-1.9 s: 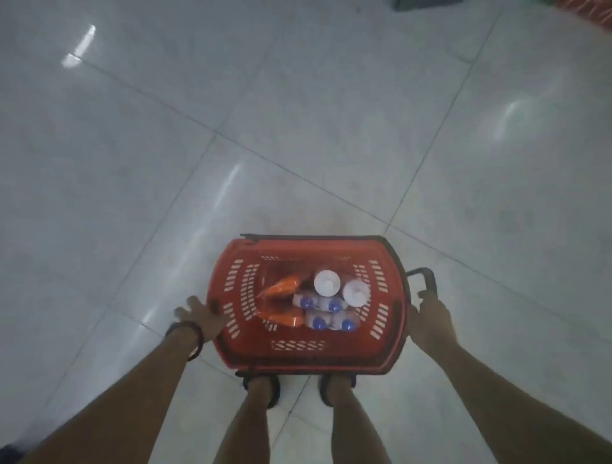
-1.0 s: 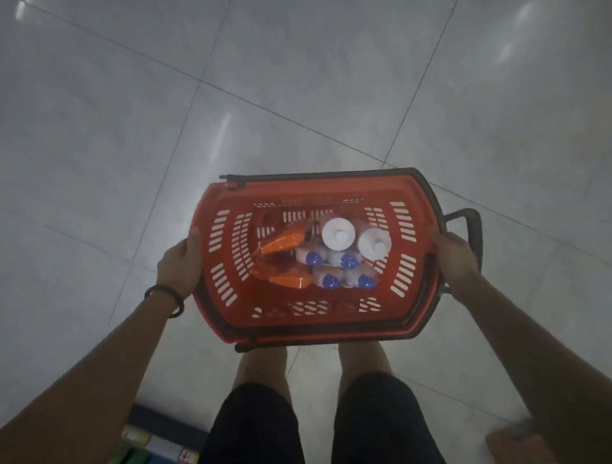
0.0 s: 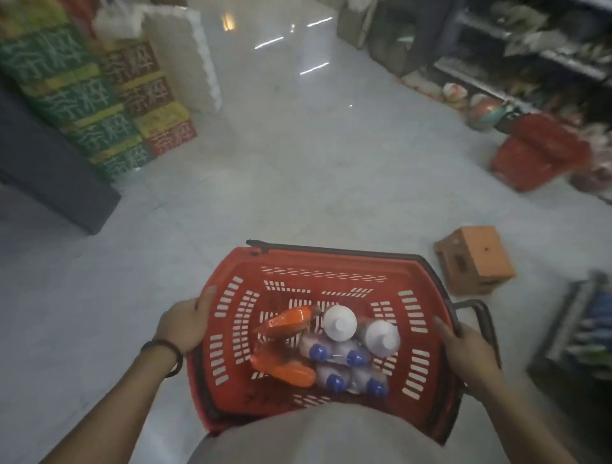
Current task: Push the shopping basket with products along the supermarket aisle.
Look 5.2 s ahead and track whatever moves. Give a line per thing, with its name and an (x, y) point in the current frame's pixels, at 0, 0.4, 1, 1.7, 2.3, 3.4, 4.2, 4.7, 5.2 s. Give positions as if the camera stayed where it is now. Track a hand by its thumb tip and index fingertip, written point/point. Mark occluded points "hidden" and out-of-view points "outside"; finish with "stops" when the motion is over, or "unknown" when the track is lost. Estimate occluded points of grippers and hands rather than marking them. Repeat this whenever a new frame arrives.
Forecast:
red shopping basket: (323, 340) (512, 389) outside outside hidden hidden hidden hidden outside
left hand: (213, 282)/(217, 313) (433, 273)/(398, 301) outside outside outside unknown
right hand: (435, 315)/(435, 331) outside outside outside unknown

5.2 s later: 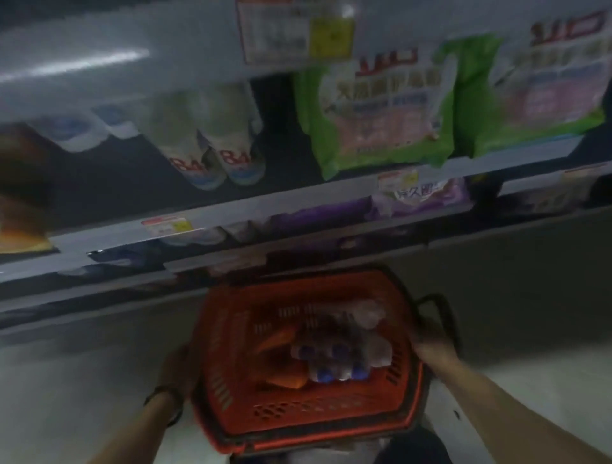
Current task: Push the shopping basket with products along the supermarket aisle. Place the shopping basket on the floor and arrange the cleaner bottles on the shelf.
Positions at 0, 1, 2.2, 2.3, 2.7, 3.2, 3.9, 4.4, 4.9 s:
red shopping basket: (308, 359) (322, 321) hidden hidden hidden hidden hidden hidden hidden
left hand: (201, 331)/(207, 363) (269, 324)/(258, 331) unknown
right hand: (400, 321)/(403, 329) (371, 297)/(381, 292) unknown

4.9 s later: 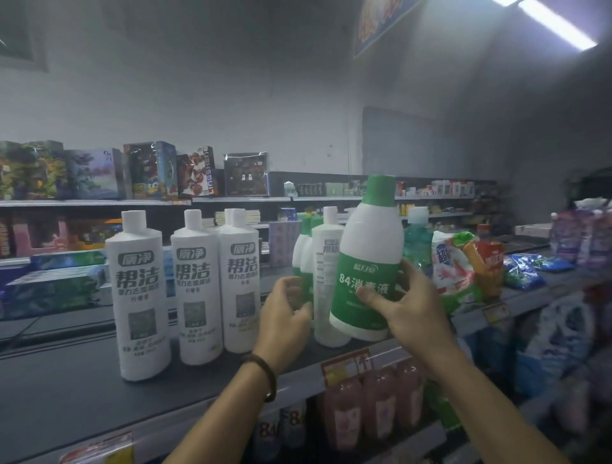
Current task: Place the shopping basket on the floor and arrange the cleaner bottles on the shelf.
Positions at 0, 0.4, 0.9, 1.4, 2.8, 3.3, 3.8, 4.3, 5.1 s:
white and green disinfectant bottle: (368, 261) (390, 265) (351, 275) (338, 283) stops
tall white cleaner bottle: (327, 277) (335, 275) (292, 287) (273, 291) (261, 272) (246, 266) (229, 266) (204, 282) (197, 301)
left hand: (313, 299)/(308, 283) (354, 305)/(328, 288) (307, 319)/(288, 296) (290, 326)/(273, 298) (273, 315)/(257, 286) (277, 329)/(236, 285) (257, 327)/(219, 270) (228, 326)/(195, 287) (211, 344)/(196, 308)
right hand: (357, 290)/(372, 266) (381, 293)/(398, 267) (339, 298)/(362, 279) (323, 303)/(353, 292) (251, 275)/(258, 254) (225, 288)/(252, 253) (240, 285)/(236, 257) (192, 304)/(219, 260) (182, 325)/(214, 281)

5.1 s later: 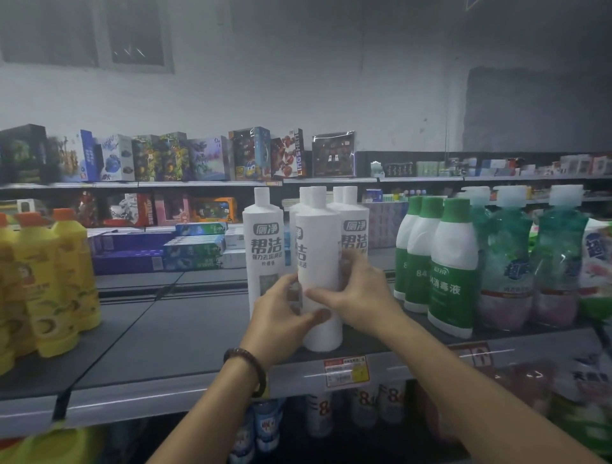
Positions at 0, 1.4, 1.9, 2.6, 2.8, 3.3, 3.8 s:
tall white cleaner bottle: (319, 271) (328, 389) stops
left hand: (328, 311)/(315, 277) outside outside outside outside outside outside
right hand: (306, 290)/(330, 254) outside outside outside outside outside outside

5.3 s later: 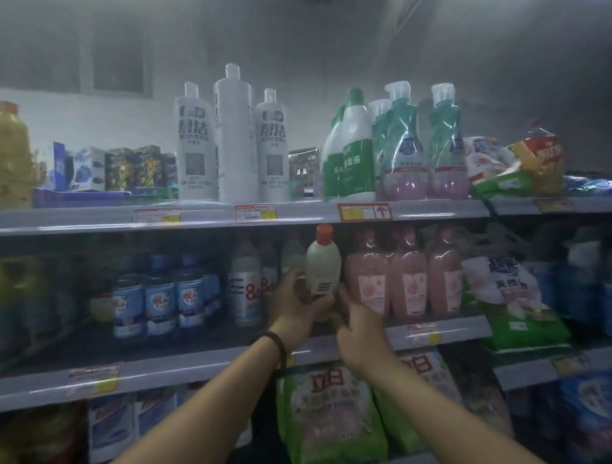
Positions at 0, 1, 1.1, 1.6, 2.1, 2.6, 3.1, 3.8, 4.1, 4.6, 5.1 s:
red-capped 84 disinfectant bottle: (323, 273) (333, 279) stops
red-capped 84 disinfectant bottle: (195, 432) (195, 432) (195, 432) (195, 432) (196, 430) (200, 433) (197, 451) (221, 460) (242, 400) (271, 325) (291, 276)
left hand: (330, 300)/(314, 281) (336, 302)/(320, 287) (320, 304)/(313, 291) outside outside outside/(192, 452) outside outside outside/(223, 435) (282, 375)/(258, 340) (299, 304)/(286, 286)
right hand: (339, 320)/(328, 285) (333, 328)/(336, 315) (329, 331)/(333, 312) outside outside/(213, 461) outside/(204, 443) outside outside outside/(250, 428) (269, 388)/(279, 357) (299, 324)/(305, 286)

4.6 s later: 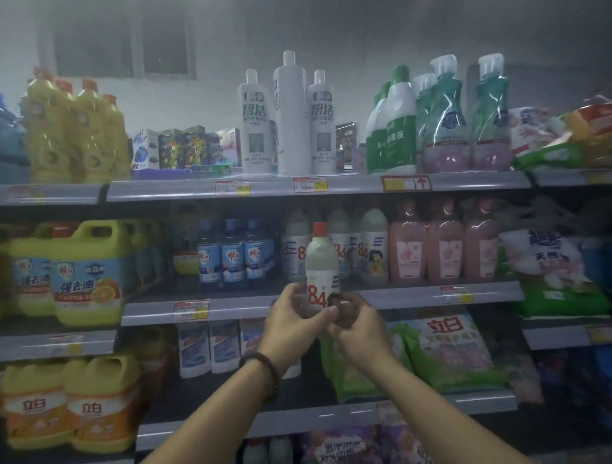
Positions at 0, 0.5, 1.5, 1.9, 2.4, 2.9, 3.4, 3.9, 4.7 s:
red-capped 84 disinfectant bottle: (321, 277) (336, 240) (348, 247) stops
red-capped 84 disinfectant bottle: (280, 452) (280, 452) (280, 452) (280, 452) (280, 452) (280, 452) outside outside (302, 374)
left hand: (335, 310)/(314, 285) (345, 261)/(334, 247) (343, 264)/(340, 250) (285, 414)/(292, 410) unknown
right hand: (323, 321)/(331, 299) (345, 277)/(350, 247) (356, 286)/(356, 282) (311, 399)/(308, 392) outside outside/(282, 463) outside/(281, 461) outside (303, 429)/(309, 395)

